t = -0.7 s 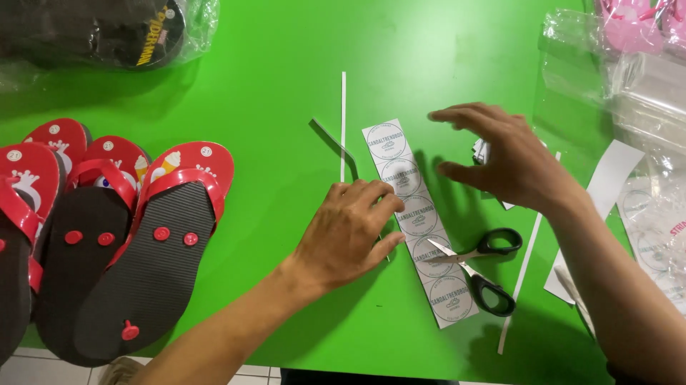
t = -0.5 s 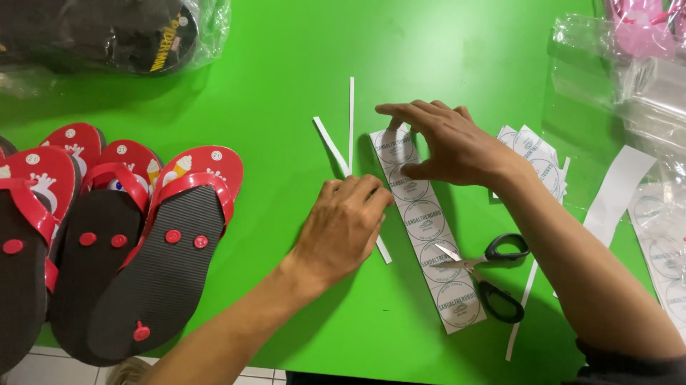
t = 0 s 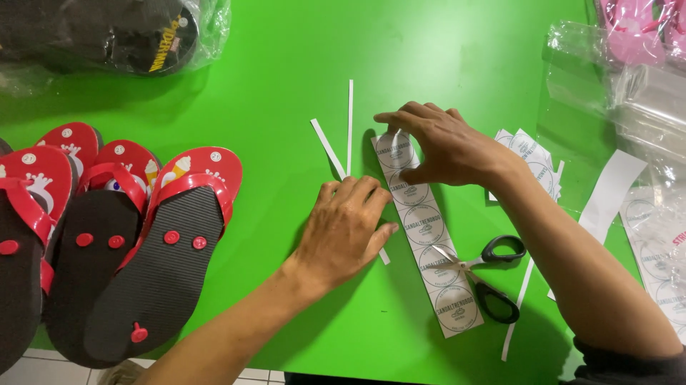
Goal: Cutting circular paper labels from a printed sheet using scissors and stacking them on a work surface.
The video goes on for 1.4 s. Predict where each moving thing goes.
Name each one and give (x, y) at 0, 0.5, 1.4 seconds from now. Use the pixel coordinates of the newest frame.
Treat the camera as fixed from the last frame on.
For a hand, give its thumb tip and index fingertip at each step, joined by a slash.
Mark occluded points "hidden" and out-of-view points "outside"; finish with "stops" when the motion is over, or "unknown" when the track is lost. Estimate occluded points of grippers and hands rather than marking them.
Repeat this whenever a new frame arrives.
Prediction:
printed strip of circular labels: (427, 230) (425, 232) (351, 201)
left hand: (388, 226)/(385, 201) (397, 234)/(387, 199) (369, 187)/(359, 192)
right hand: (410, 178)/(381, 124) (415, 175)/(386, 129) (506, 305)/(485, 229)

